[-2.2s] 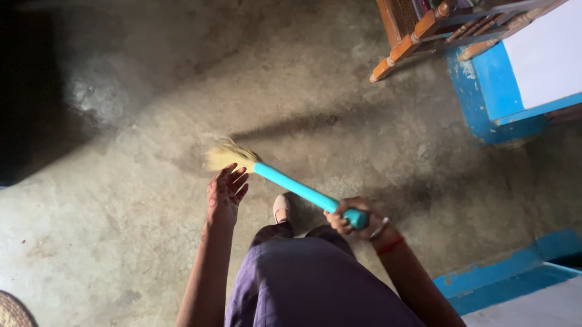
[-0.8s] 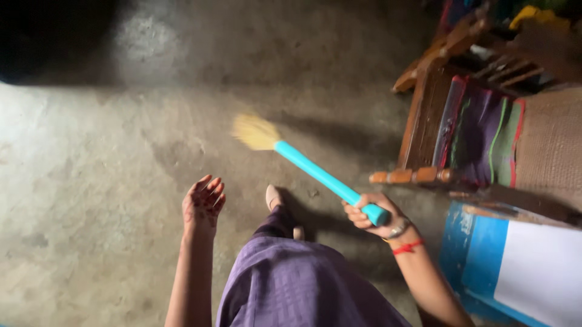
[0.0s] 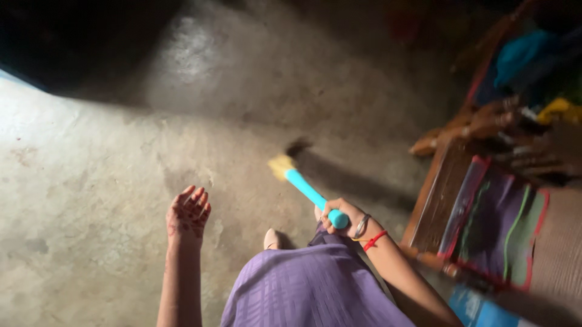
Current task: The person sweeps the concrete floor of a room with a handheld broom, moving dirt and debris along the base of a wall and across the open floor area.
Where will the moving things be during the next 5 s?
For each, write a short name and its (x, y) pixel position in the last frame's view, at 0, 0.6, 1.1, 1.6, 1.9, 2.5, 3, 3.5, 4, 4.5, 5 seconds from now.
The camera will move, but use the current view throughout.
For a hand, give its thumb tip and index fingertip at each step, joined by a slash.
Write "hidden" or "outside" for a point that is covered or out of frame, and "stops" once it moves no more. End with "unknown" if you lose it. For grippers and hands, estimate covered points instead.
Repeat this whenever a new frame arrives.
straw broom with turquoise handle: (304, 186) (350, 163) (312, 209) (246, 262) (272, 306) outside outside outside outside outside outside
left hand: (181, 195)/(192, 187) (195, 268)/(203, 253) outside outside outside outside outside outside outside outside outside
right hand: (325, 211)/(325, 213) (389, 185)/(383, 187) (333, 225)/(337, 223) (310, 268)/(304, 265) (282, 306)/(286, 304) outside outside outside outside outside outside

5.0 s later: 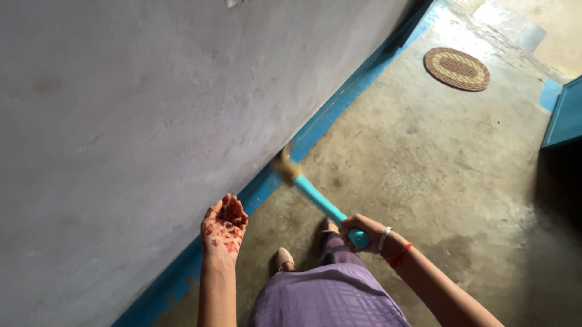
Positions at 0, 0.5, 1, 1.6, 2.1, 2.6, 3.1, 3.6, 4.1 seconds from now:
straw broom with turquoise handle: (314, 194) (340, 174) (392, 126) (451, 111) (421, 113) (467, 89) (471, 94) (530, 88) (538, 79)
left hand: (218, 202)/(225, 197) (247, 159)/(253, 155) (294, 115)/(299, 113) (365, 75)/(369, 74) (404, 45)/(409, 48) (424, 25)/(428, 31) (453, 1)/(459, 9) outside outside
right hand: (342, 227)/(344, 231) (374, 180)/(371, 187) (416, 157)/(416, 161) (445, 139)/(445, 143) (452, 134)/(447, 139) (452, 113)/(449, 117) (503, 117)/(492, 119) (512, 116)/(506, 120) (547, 97)/(538, 99)

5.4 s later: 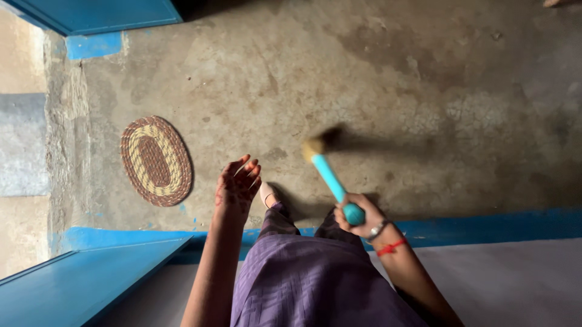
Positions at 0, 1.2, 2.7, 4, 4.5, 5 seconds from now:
straw broom with turquoise handle: (326, 173) (505, 220) outside outside outside outside
left hand: (233, 163)/(247, 157) (440, 159)/(448, 156) outside outside outside outside
right hand: (347, 199)/(345, 206) (497, 251)/(498, 250) outside outside outside outside

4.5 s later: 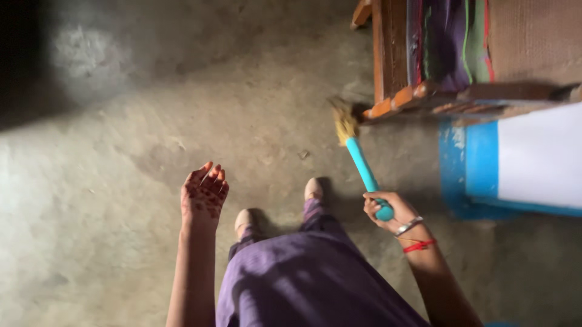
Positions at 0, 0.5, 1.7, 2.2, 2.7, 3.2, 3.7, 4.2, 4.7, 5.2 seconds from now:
straw broom with turquoise handle: (358, 159) (281, 170) (211, 178) (213, 103) (192, 167) (134, 223) (142, 269) (65, 287) (82, 246) (68, 326)
left hand: (203, 170)/(209, 165) (204, 195)/(212, 185) (218, 212)/(229, 196) (250, 121)/(255, 116) (212, 174)/(214, 175) (175, 240)/(181, 233) (162, 270)/(164, 269) (117, 288)/(119, 286) (97, 253)/(100, 251) (122, 310)/(124, 304)
right hand: (371, 196)/(369, 197) (309, 196)/(307, 195) (246, 190)/(252, 188) (256, 110)/(256, 121) (223, 35)/(223, 43) (176, 95)/(179, 99) (103, 168)/(109, 168) (50, 177)/(58, 176) outside/(10, 162) (28, 202)/(38, 202)

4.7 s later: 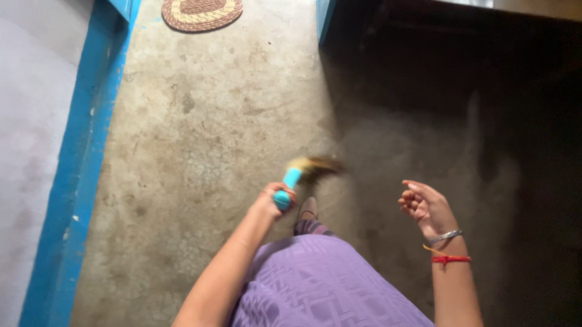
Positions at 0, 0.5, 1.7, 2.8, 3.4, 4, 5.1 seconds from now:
straw broom with turquoise handle: (293, 176) (238, 176) outside outside outside outside (73, 265)
left hand: (285, 186)/(285, 188) (243, 220)/(246, 219) outside outside outside outside (121, 303)/(118, 295)
right hand: (413, 186)/(405, 184) (370, 187)/(364, 186) (250, 268)/(247, 256) (213, 280)/(210, 275) (209, 288)/(205, 282) (188, 301)/(184, 294) (89, 305)/(97, 319)

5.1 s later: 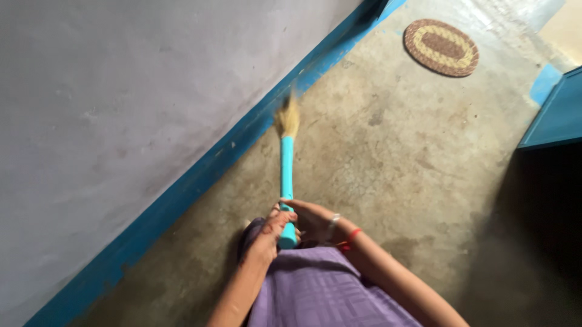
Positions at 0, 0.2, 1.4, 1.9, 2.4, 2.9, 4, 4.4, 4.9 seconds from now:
straw broom with turquoise handle: (287, 165) (298, 156) (339, 138) (430, 99) (374, 68) (427, 89) (382, 130) (270, 217) (306, 192)
left hand: (295, 215)/(290, 208) (313, 194)/(312, 192) (312, 67)/(317, 72) (333, 55)/(336, 58) (385, 20)/(387, 25) outside (401, 39)/(393, 51) (380, 109)/(369, 120) (371, 151)/(365, 156)
right hand: (284, 201)/(278, 214) (300, 186)/(297, 193) (352, 165)/(349, 167) (408, 131)/(414, 132) (375, 95)/(374, 99) (392, 114)/(402, 115) (340, 129)/(339, 133) (251, 202)/(246, 201) (285, 178)/(279, 180)

